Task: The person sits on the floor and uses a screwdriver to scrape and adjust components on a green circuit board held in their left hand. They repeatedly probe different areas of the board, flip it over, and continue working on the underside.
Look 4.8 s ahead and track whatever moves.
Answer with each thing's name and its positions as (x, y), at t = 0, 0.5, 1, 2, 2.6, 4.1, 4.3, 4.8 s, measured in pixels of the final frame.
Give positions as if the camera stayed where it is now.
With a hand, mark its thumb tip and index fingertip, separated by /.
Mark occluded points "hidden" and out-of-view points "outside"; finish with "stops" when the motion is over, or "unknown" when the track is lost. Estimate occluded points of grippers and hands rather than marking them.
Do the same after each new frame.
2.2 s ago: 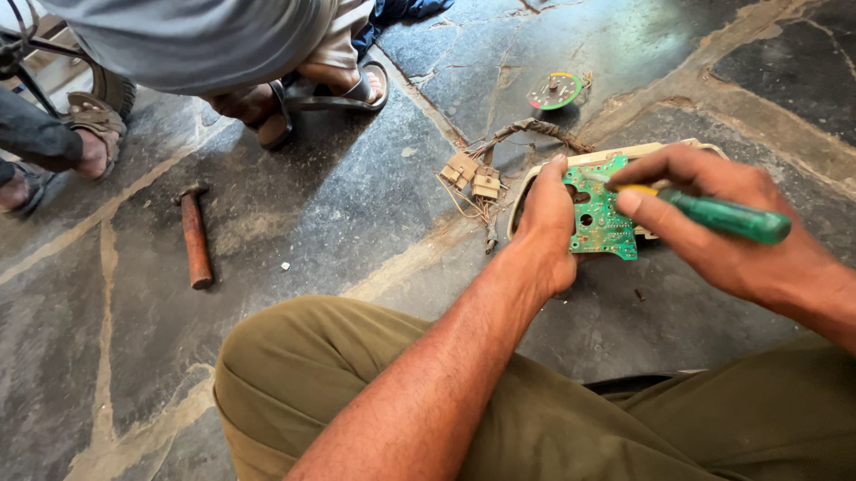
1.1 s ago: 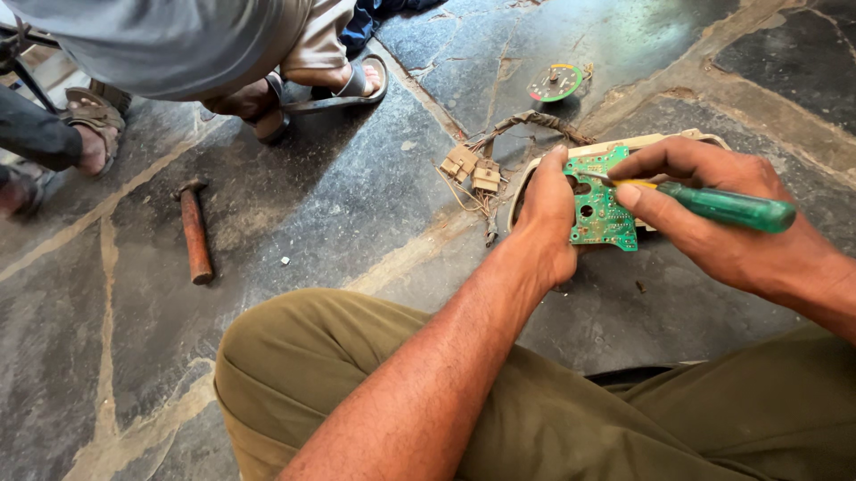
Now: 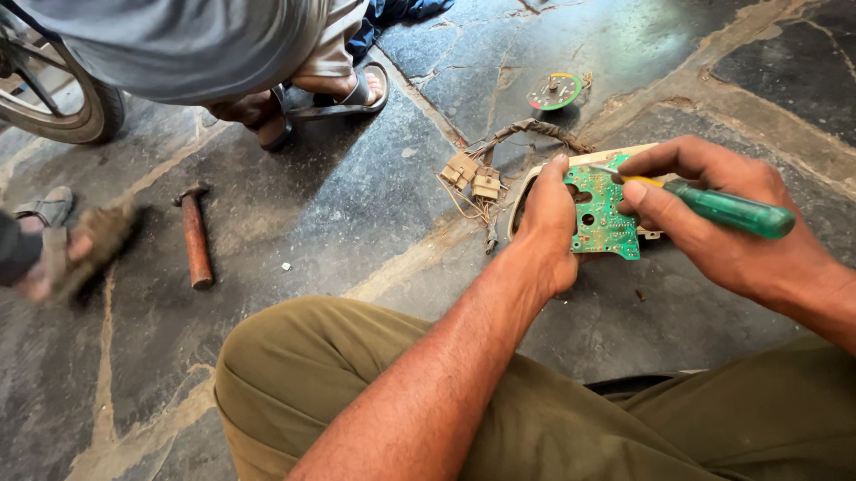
left hand: (560, 158)/(601, 171) (562, 164)/(598, 172) (563, 167)/(594, 171) (559, 166)/(592, 172) (559, 165)/(593, 170) (532, 149)/(582, 171) (535, 155)/(581, 172) (555, 166)/(591, 174)
right hand: (631, 196)/(627, 172) (628, 204)/(626, 176) (626, 203)/(625, 178) (624, 210)/(620, 185) (631, 202)/(626, 179) (639, 207)/(634, 188) stops

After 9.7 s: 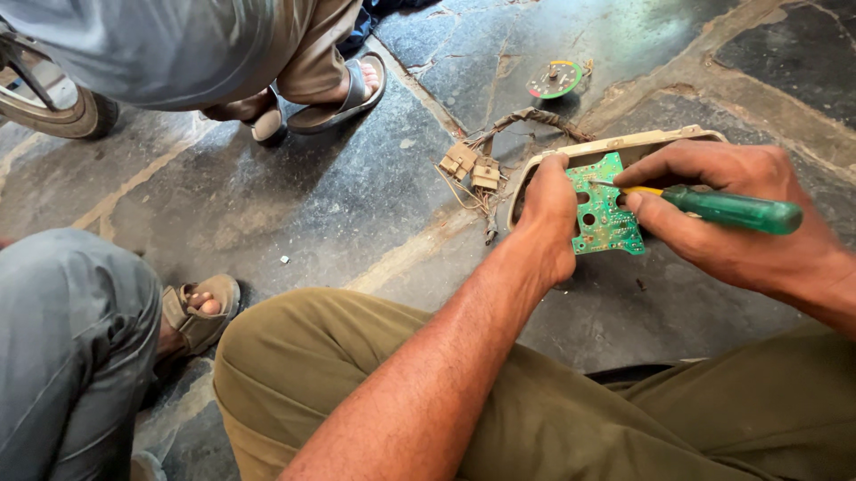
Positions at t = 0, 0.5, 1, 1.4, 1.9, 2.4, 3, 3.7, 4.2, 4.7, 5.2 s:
green-handled screwdriver with yellow collar: (695, 202) (703, 200) (704, 200) (713, 199) (715, 193) (721, 196) (714, 198) (723, 194) (732, 192) stops
left hand: (560, 156)/(590, 168) (563, 155)/(594, 167) (564, 155)/(597, 165) (570, 154)/(603, 163) (571, 156)/(603, 167) (575, 156)/(609, 170) (582, 156)/(615, 178) (577, 158)/(604, 177) (565, 149)/(603, 166) (581, 156)/(615, 173) (583, 158)/(617, 176)
right hand: (642, 202)/(636, 177) (647, 200)/(638, 177) (639, 197)/(638, 171) (637, 192)/(643, 175) (642, 189)/(644, 183) (642, 192)/(647, 186) (638, 196)/(643, 189) (640, 194)/(647, 194) (643, 184)/(645, 183) (634, 186)/(639, 182) (638, 179)/(644, 179)

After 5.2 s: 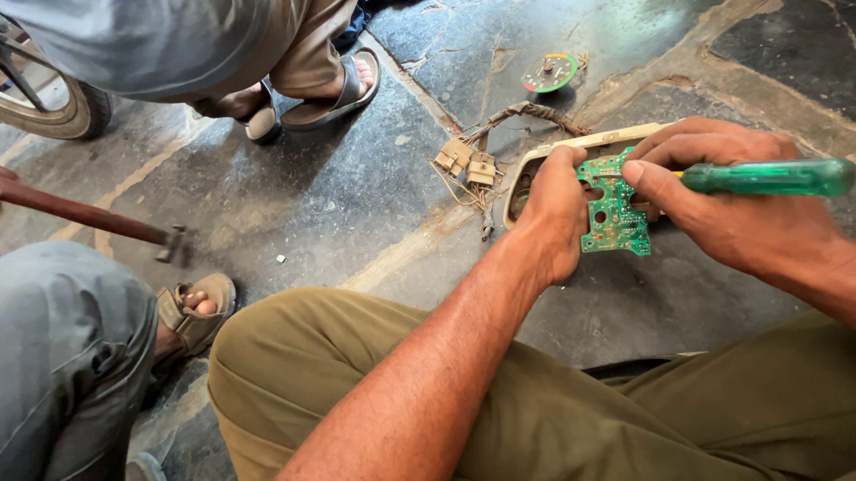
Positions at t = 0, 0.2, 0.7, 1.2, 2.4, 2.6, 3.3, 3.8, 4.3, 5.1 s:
green and tan circuit board: (613, 203) (613, 207) (613, 206) (615, 205) (600, 196) (603, 195) (601, 200) (590, 235) (574, 245) (611, 153)
green-handled screwdriver with yellow collar: (728, 178) (724, 179) (725, 178) (726, 180) (730, 180) (729, 182) (725, 172) (679, 216) (662, 238) (756, 131)
left hand: (580, 150)/(615, 168) (581, 151)/(612, 170) (581, 153)/(612, 168) (581, 153)/(615, 168) (561, 142)/(592, 159) (560, 134)/(595, 152) (570, 140)/(607, 159) (595, 207)/(615, 210) (575, 235)/(578, 236) (591, 171)/(599, 133)
right hand: (637, 171)/(643, 170) (637, 171)/(641, 174) (645, 169)/(646, 178) (647, 168)/(647, 174) (643, 167)/(651, 163) (643, 166)/(648, 162) (648, 168)/(651, 164) (619, 219)/(621, 210) (608, 240)/(618, 233) (688, 106)/(664, 106)

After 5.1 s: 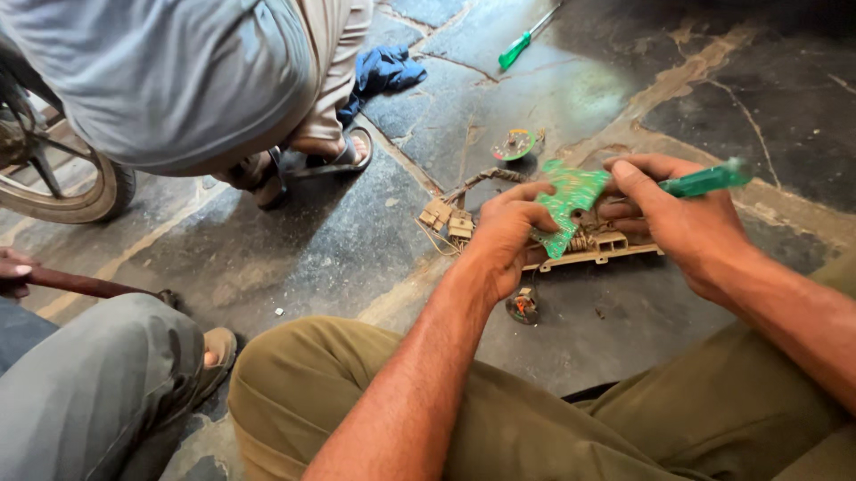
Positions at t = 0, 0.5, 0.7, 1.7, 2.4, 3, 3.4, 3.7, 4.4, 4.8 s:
green and tan circuit board: (566, 206) (591, 188) (590, 188) (584, 206) (559, 201) stops
green-handled screwdriver with yellow collar: (679, 187) (699, 176) (711, 170) (699, 181) (709, 180) (667, 228) (667, 225) (669, 222) stops
left hand: (550, 222)/(556, 188) (557, 201)/(587, 169) (581, 212)/(570, 160) (535, 158)/(580, 181) (508, 175)/(550, 187) (518, 181)/(558, 184) stops
right hand: (622, 168)/(606, 166) (635, 170)/(616, 175) (643, 171)/(629, 169) (631, 183)/(612, 172) (648, 156)/(629, 160) (600, 220)/(597, 200) stops

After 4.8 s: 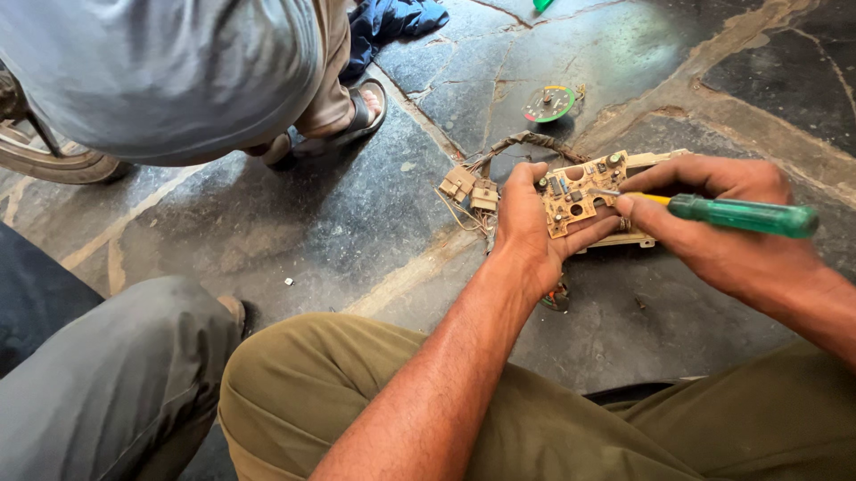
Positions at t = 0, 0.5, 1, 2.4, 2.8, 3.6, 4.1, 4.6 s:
left hand: (541, 168)/(583, 170) (543, 166)/(584, 169) (544, 167)/(585, 170) (550, 168)/(595, 173) stops
right hand: (627, 205)/(627, 188) (630, 199)/(633, 183) (635, 194)/(637, 174) (636, 194)/(639, 186) (635, 196)/(637, 186) (629, 197)/(632, 185) (632, 196)/(635, 185) (620, 210)/(625, 194)

